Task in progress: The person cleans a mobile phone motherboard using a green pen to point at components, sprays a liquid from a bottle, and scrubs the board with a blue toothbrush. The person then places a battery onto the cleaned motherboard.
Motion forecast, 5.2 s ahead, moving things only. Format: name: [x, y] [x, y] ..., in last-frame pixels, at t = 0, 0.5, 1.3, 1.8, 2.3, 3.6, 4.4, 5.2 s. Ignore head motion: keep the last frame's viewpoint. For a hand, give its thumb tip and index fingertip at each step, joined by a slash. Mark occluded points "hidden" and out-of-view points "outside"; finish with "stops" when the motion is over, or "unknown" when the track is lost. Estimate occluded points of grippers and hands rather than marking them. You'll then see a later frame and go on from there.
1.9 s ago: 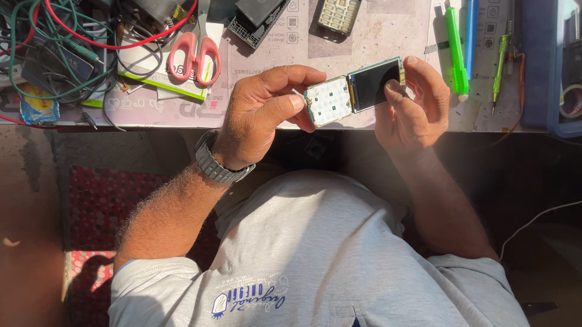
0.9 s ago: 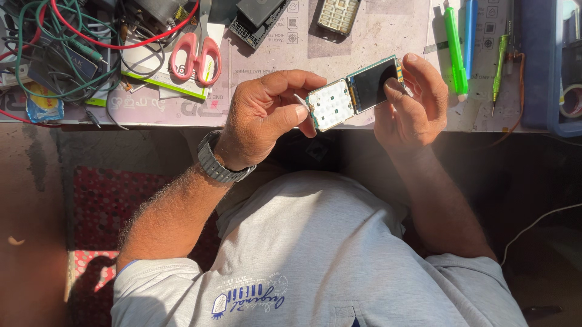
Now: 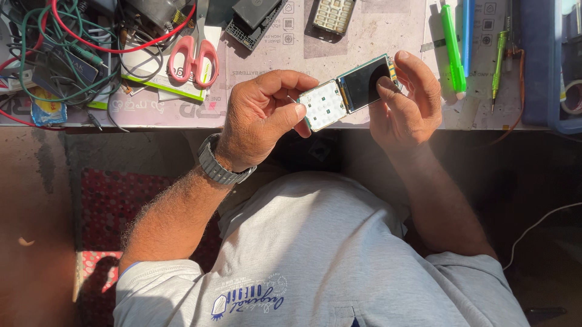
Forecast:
green phone motherboard with screen and white keypad: [346, 93] [345, 64] [295, 47] [279, 63] [293, 74] [183, 56] [260, 72] [320, 82]
flat black phone battery: [256, 9] [256, 9] [256, 9] [256, 9] [256, 9] outside [326, 37] [386, 105]
small SD card adapter with blue label: hidden [401, 68] [397, 72] [395, 80] [392, 69] [382, 78] stops
left hand: [302, 109]/[314, 85] [342, 108]/[351, 31] [296, 26]/[312, 28] [250, 27]/[293, 34] [269, 41]/[308, 49] [125, 39]/[184, 16] [229, 43]/[271, 45] [297, 61]/[333, 75]
right hand: [372, 83]/[380, 87] [370, 55]/[377, 54] [411, 70]/[416, 56] [386, 95]/[405, 72] [373, 87]/[380, 78] [247, 30]/outside [339, 39]/[324, 10] [389, 109]/[395, 101]

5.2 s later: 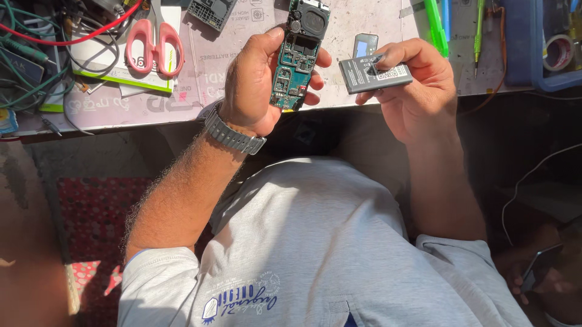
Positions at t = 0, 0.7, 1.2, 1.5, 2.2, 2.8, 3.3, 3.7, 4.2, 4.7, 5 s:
green phone motherboard with screen and white keypad: [300, 55] [303, 52] [304, 54] [311, 71] [309, 66] [303, 66] [286, 56] [285, 59] stops
flat black phone battery: [375, 74] [363, 85] [358, 71] [345, 81] [329, 68] [341, 90] [504, 260] [472, 299] [457, 297] [452, 296] [450, 298]
left hand: [272, 33]/[314, 45] [278, 34]/[310, 36] [279, 40]/[310, 40] [297, 56]/[321, 42] [295, 54]/[310, 44] [284, 50]/[303, 45] [268, 40]/[288, 34] [266, 46]/[285, 38] stops
right hand: [378, 78]/[384, 67] [378, 86]/[377, 66] [379, 84]/[376, 73] [362, 75]/[360, 45] [323, 108]/[341, 58] [345, 132]/[347, 82] [454, 306]/[436, 267] [438, 315]/[435, 278] [520, 270]/[431, 260] [518, 284]/[432, 258] [529, 279]/[431, 256]

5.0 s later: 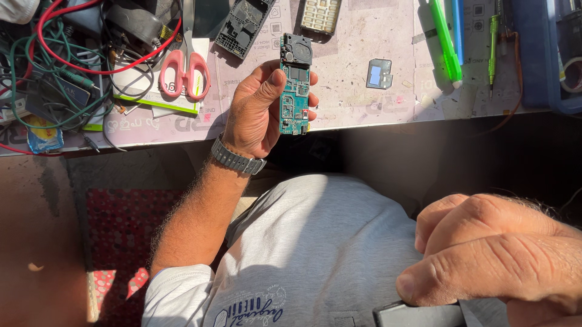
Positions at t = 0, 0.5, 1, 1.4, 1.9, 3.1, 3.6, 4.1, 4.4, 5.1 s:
green phone motherboard with screen and white keypad: [296, 84] [296, 85] [297, 86] [305, 92] [309, 96] [313, 100] [311, 97] [313, 97] [315, 95] [319, 91]
flat black phone battery: [419, 317] [420, 318] [397, 223] [320, 99] [321, 100] [318, 108] [319, 104] [321, 106] [324, 105] [328, 102]
left hand: [275, 73]/[297, 64] [275, 73]/[297, 67] [276, 76]/[300, 65] [283, 82]/[306, 66] [290, 80]/[313, 78] [301, 88]/[317, 84] [303, 89]/[315, 81] [309, 91]/[316, 82] [315, 93]/[317, 80] [314, 91]/[320, 82]
right hand: [512, 306]/[426, 277] [523, 305]/[425, 276] [416, 281]/[411, 192] [321, 134]/[334, 91] [323, 140]/[332, 95] [319, 141]/[323, 107] [319, 138]/[323, 101] [325, 138]/[324, 87] [329, 137]/[321, 81] [328, 137]/[328, 79]

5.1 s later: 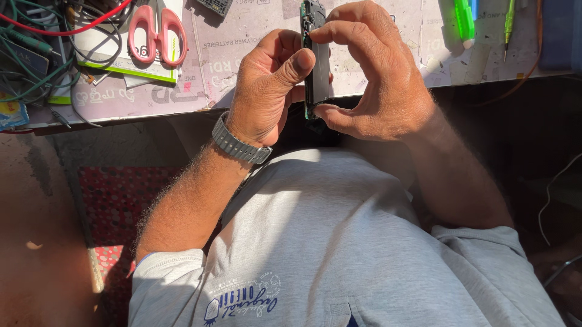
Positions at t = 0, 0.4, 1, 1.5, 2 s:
green phone motherboard with screen and white keypad: [311, 57] [313, 51] [319, 51] [326, 52] [333, 49]
flat black phone battery: [320, 69] [320, 64] [328, 63] [332, 61] [339, 56]
left hand: [304, 57]/[312, 48] [294, 46]/[316, 40] [308, 49]/[318, 39] [310, 44]/[326, 37] [318, 50]/[325, 36]
right hand: [322, 110]/[320, 41] [320, 101]/[325, 32] [320, 101]/[339, 27] [320, 99]/[353, 24] [328, 96]/[359, 24]

